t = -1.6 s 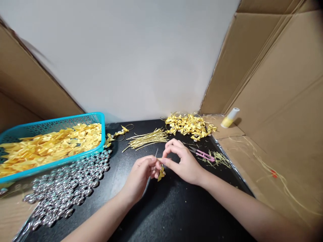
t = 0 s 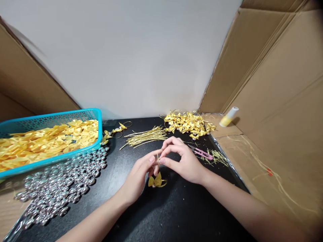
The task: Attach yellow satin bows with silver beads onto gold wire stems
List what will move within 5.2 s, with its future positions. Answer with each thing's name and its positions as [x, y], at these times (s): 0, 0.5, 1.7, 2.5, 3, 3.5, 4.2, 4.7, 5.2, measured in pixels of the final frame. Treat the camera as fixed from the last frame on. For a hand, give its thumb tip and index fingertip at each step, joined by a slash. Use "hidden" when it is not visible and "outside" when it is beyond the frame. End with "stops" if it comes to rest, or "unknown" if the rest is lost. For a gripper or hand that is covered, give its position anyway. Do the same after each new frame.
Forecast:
yellow satin bow with silver bead: [155, 181] [162, 154] [153, 166] [152, 168] [152, 166] [153, 163] [152, 166] stops
length of gold wire: [158, 159] [167, 146] [165, 150] [166, 151] [166, 150] [167, 150] [158, 149] [154, 148] [158, 147]
left hand: [155, 155]/[166, 152] [159, 196]/[169, 169] [153, 161]/[151, 162] [156, 165]/[155, 168] [151, 165]/[151, 170] [156, 166]/[157, 163] [151, 165]/[156, 162] [148, 164]/[151, 166] [155, 163]/[157, 161]
right hand: [160, 159]/[161, 161] [170, 141]/[171, 144] [172, 139]/[174, 141] [174, 139]/[177, 142] [177, 136]/[179, 140] [175, 137]/[178, 141] [166, 136]/[167, 138] [163, 130]/[166, 132] [164, 129]/[168, 132]

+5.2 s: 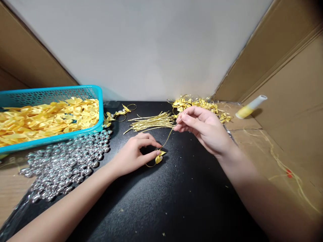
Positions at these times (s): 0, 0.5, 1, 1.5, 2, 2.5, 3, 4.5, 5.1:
yellow satin bow with silver bead: [160, 157] [161, 156] [160, 157] [161, 156] [162, 156] [162, 156] [165, 157] [174, 164] [183, 169]
length of gold wire: [168, 137] [172, 136] [172, 135] [174, 135] [173, 136] [173, 135] [173, 137] [180, 139] [185, 139]
left hand: [161, 152]/[163, 150] [159, 154]/[157, 158] [159, 154]/[159, 153] [156, 154]/[158, 153] [159, 152]/[158, 154] [157, 157]/[157, 160] [160, 158]/[159, 161] [167, 167]/[165, 170] [176, 173]/[173, 174]
right hand: [179, 115]/[182, 120] [186, 109]/[189, 115] [187, 108]/[190, 114] [187, 109]/[190, 113] [185, 110]/[189, 115] [186, 110]/[190, 113] [187, 107]/[190, 112] [190, 105]/[193, 107] [193, 100]/[195, 103]

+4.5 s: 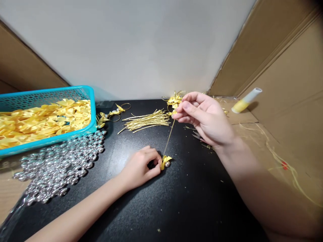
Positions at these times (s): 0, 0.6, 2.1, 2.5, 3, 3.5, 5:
yellow satin bow with silver bead: [166, 162] [175, 166] [179, 164] [182, 164] [184, 165] [187, 131] [171, 148]
pink thread snips: [198, 136] [198, 136] [198, 136] [198, 136] [198, 136] [198, 136] [205, 136]
length of gold wire: [170, 136] [174, 136] [179, 133] [183, 136] [187, 135] [191, 117] [174, 121]
left hand: [162, 164]/[160, 168] [172, 170]/[168, 171] [175, 168]/[172, 170] [178, 166]/[175, 170] [179, 168]/[177, 172] [169, 153]/[169, 151] [174, 119]/[167, 132]
right hand: [177, 101]/[182, 103] [180, 96]/[184, 99] [189, 88]/[191, 94] [193, 82]/[193, 91] [207, 78]/[205, 83] [204, 76]/[202, 83] [206, 138]/[207, 137]

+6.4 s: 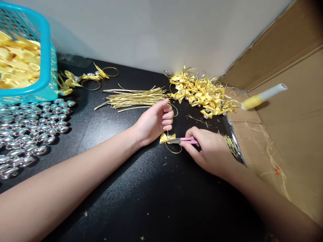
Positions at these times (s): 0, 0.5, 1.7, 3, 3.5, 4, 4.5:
pink thread snips: [184, 141] [184, 141] [197, 130] hidden hidden hidden hidden
right hand: [182, 141]/[187, 142] [182, 142]/[187, 142] [197, 131]/[199, 130] unknown

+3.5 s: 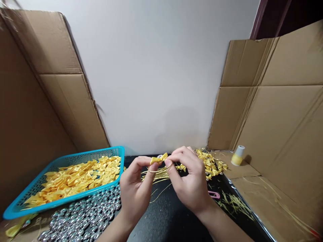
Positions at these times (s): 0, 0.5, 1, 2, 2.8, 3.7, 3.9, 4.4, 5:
yellow satin bow with silver bead: [159, 159] [160, 160] [158, 163] [162, 162] [159, 165] [160, 159] [161, 159] [160, 162] [163, 166]
left hand: [155, 165]/[155, 166] [155, 161]/[158, 166] [156, 164]/[160, 174] [155, 160]/[158, 173] [159, 161]/[163, 171] [156, 164]/[160, 165] [156, 164]/[161, 164] [158, 164]/[160, 173] [159, 161]/[163, 177]
right hand: [169, 161]/[167, 167] [169, 162]/[167, 168] [164, 167]/[162, 167] [170, 162]/[169, 161] [166, 166]/[161, 172] [167, 163]/[167, 166] [169, 162]/[169, 168] [170, 165]/[173, 173] [171, 160]/[171, 171]

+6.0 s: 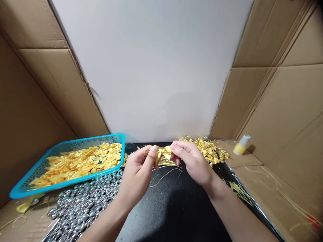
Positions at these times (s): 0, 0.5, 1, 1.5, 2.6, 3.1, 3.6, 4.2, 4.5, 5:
yellow satin bow with silver bead: [164, 153] [163, 153] [165, 147] [170, 153] [163, 160] [166, 163] [167, 169] [163, 172] [166, 169] [166, 154]
left hand: [158, 147]/[156, 168] [157, 148]/[154, 170] [160, 155]/[163, 166] [162, 164]/[169, 161] [161, 153]/[162, 153] [162, 160]/[162, 162] [161, 163]/[159, 168] [159, 166]/[154, 175] [162, 165]/[156, 174] [158, 156]/[155, 164]
right hand: [168, 146]/[174, 162] [166, 152]/[174, 163] [171, 149]/[170, 151] [173, 146]/[173, 148] [168, 156]/[169, 159] [168, 158]/[171, 163] [168, 161]/[172, 166] [167, 166]/[173, 173] [168, 159]/[172, 166] [169, 161]/[171, 167]

